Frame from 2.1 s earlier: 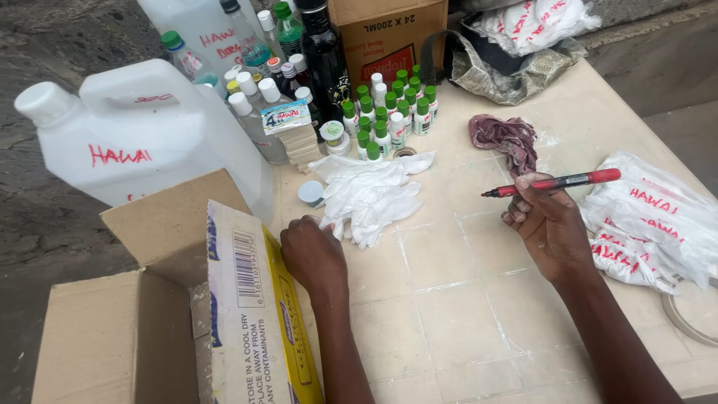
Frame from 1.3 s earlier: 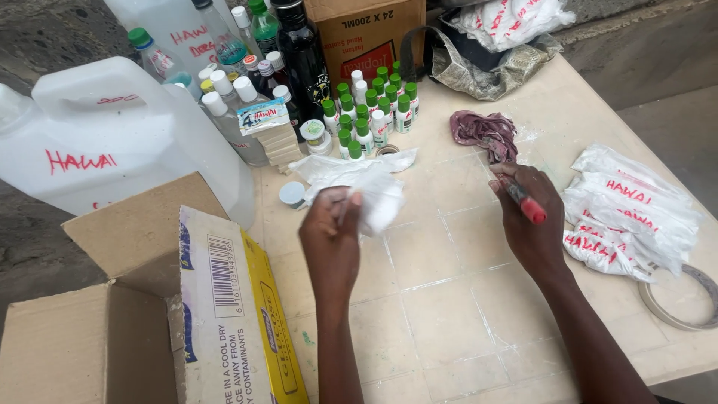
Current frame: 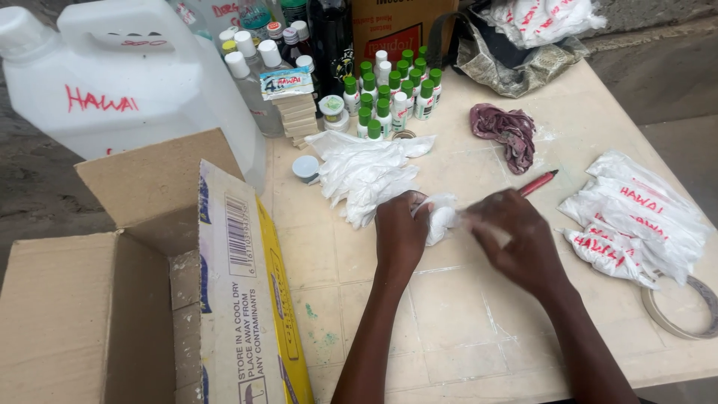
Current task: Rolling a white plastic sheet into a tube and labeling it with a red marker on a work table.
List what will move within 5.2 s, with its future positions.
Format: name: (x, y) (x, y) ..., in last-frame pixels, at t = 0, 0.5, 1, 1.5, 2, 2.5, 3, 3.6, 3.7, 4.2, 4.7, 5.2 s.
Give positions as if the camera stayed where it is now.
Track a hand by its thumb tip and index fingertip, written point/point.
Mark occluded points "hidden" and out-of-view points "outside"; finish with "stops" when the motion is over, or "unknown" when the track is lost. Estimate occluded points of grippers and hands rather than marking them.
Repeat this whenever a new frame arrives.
small white plastic packet: (440, 218) (439, 218) (438, 217) (457, 220) (462, 208) (460, 217) (459, 228) (461, 221) (459, 217) (455, 226) (464, 230) (463, 245)
left hand: (426, 202)/(425, 201) (424, 203)/(421, 199) (421, 205)/(424, 202) (453, 206)/(461, 206) (425, 198)/(426, 198) (425, 201)/(426, 202) (422, 203)/(424, 204) (425, 193)/(424, 192) (423, 195)/(424, 192) (416, 205)/(431, 199) (440, 227)/(443, 215) (433, 229)/(433, 237)
right hand: (469, 223)/(465, 217) (475, 246)/(443, 230) (462, 247)/(433, 242) (477, 209)/(468, 200) (499, 200)/(493, 202) (496, 204)/(495, 207) (496, 210)/(493, 214) (498, 209)/(497, 208) (497, 210)/(494, 208) (494, 219)/(488, 214) (493, 223)/(492, 217) (490, 230)/(493, 234)

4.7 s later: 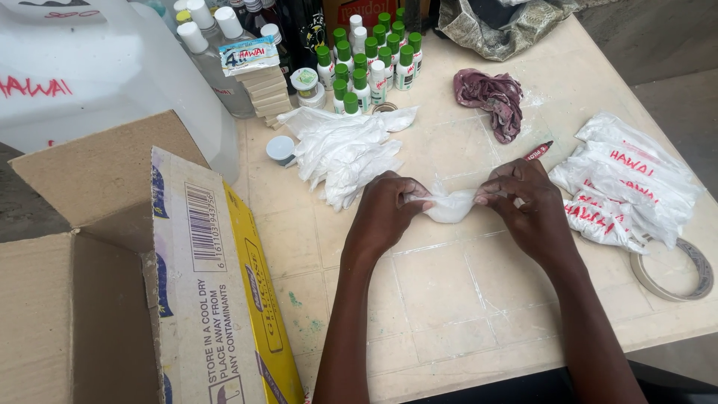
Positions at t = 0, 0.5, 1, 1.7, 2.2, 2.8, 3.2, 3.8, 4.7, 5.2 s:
small white plastic packet: (450, 205) (450, 220) (450, 226) (450, 228) (448, 227) (445, 217) (441, 223) (440, 222) (446, 221) (449, 221)
left hand: (424, 204)/(428, 191) (418, 206)/(418, 214) (418, 206)/(412, 213) (436, 236)/(436, 210) (433, 232)/(432, 211) (438, 238)/(426, 223) (428, 234)/(425, 228) (425, 234)/(422, 220) (424, 232)/(426, 214) (423, 231)/(427, 217)
right hand: (480, 197)/(479, 190) (478, 204)/(480, 208) (482, 214)/(481, 226) (461, 241)/(459, 214) (458, 249)/(453, 212) (456, 220)/(456, 216) (462, 219)/(452, 215) (458, 224)/(442, 220) (470, 196)/(463, 187) (487, 195)/(478, 191)

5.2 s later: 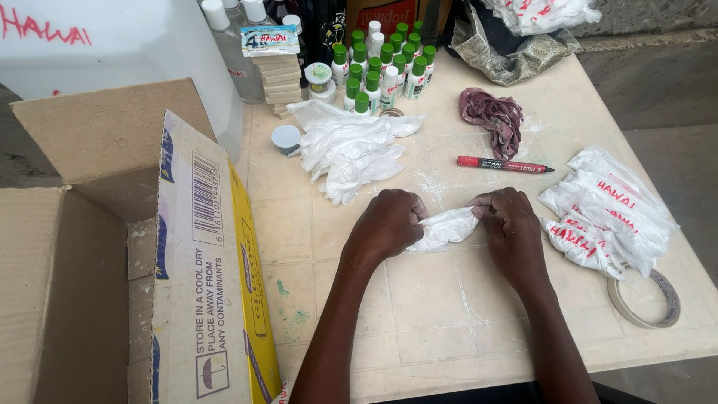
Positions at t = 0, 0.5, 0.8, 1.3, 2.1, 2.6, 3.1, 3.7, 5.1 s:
red marker pen: (505, 165) (505, 164) (499, 168) (551, 250) (484, 266) (522, 265) (505, 228) (484, 238) (478, 233)
left hand: (418, 234)/(423, 222) (429, 190)/(415, 187) (432, 202)/(415, 203) (436, 236)/(424, 236) (438, 235)/(443, 237) (439, 252)/(439, 231) (438, 256)/(441, 230) stops
right hand: (481, 207)/(474, 203) (524, 181)/(518, 160) (524, 172)/(513, 164) (529, 235)/(538, 242) (479, 250)/(471, 241) (514, 259)/(522, 240) (495, 235)/(489, 231) (473, 244)/(474, 234) (471, 238)/(470, 233)

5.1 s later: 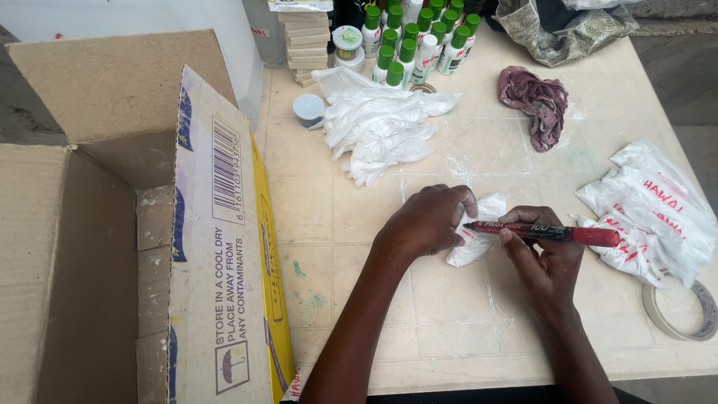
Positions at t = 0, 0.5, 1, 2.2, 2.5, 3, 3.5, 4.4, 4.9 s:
red marker pen: (541, 231) (555, 234) (554, 232) (550, 231) (546, 230) (547, 230) (558, 230) (556, 231) (548, 229)
right hand: (506, 231)/(504, 225) (516, 233)/(514, 233) (514, 232)/(514, 223) (512, 230)/(512, 222) (510, 227)/(510, 222) (511, 227)/(512, 223) (521, 224)/(521, 221) (518, 226)/(520, 221) (512, 224)/(512, 219)

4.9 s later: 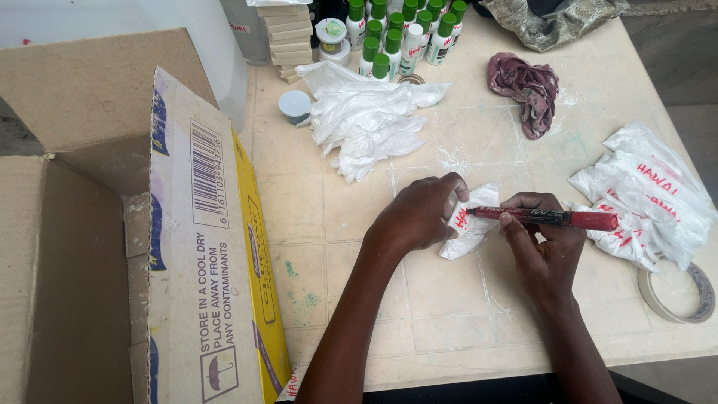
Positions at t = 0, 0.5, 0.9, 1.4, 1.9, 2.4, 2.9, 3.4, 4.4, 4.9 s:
red marker pen: (542, 217) (541, 215) (555, 214) (542, 214) (556, 213) (546, 212) (554, 211) (553, 209) (555, 210) (580, 214)
right hand: (506, 213)/(506, 207) (508, 211)/(508, 207) (519, 209)/(514, 214) (509, 209)/(507, 208) (521, 206)/(517, 210) (514, 206)/(510, 209) (520, 204)/(515, 209) (520, 203)/(517, 207) (521, 202)/(517, 207) (543, 199)/(541, 198)

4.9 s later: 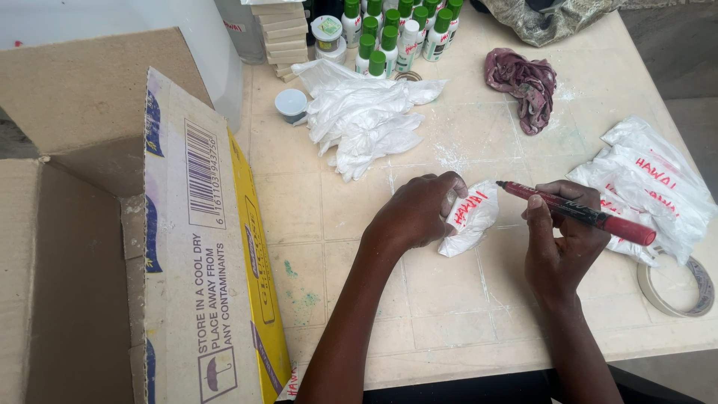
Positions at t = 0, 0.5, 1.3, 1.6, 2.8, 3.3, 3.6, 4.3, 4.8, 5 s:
red marker pen: (576, 211) (552, 202) (519, 195) (530, 199) (554, 226) (560, 233) (557, 237) (562, 242) (571, 251) (575, 251)
small white plastic packet: (470, 218) (472, 218) (476, 221) (479, 221) (497, 231) (496, 235) (495, 239) (496, 241) (507, 244) (510, 243)
left hand: (447, 235)/(462, 202) (451, 235)/(462, 196) (454, 230)/(462, 191) (458, 227)/(466, 191) (459, 249)/(467, 225) (462, 244)/(472, 223) (464, 241)/(474, 218) (468, 249)/(480, 215) (479, 265)/(488, 227) (484, 262)/(491, 226)
right hand: (539, 197)/(536, 195) (526, 186)/(520, 172) (499, 190)/(495, 182) (512, 196)/(509, 183) (529, 220)/(530, 208) (533, 228)/(533, 214) (525, 238)/(526, 220) (534, 241)/(533, 224) (543, 239)/(550, 234) (548, 240)/(554, 235)

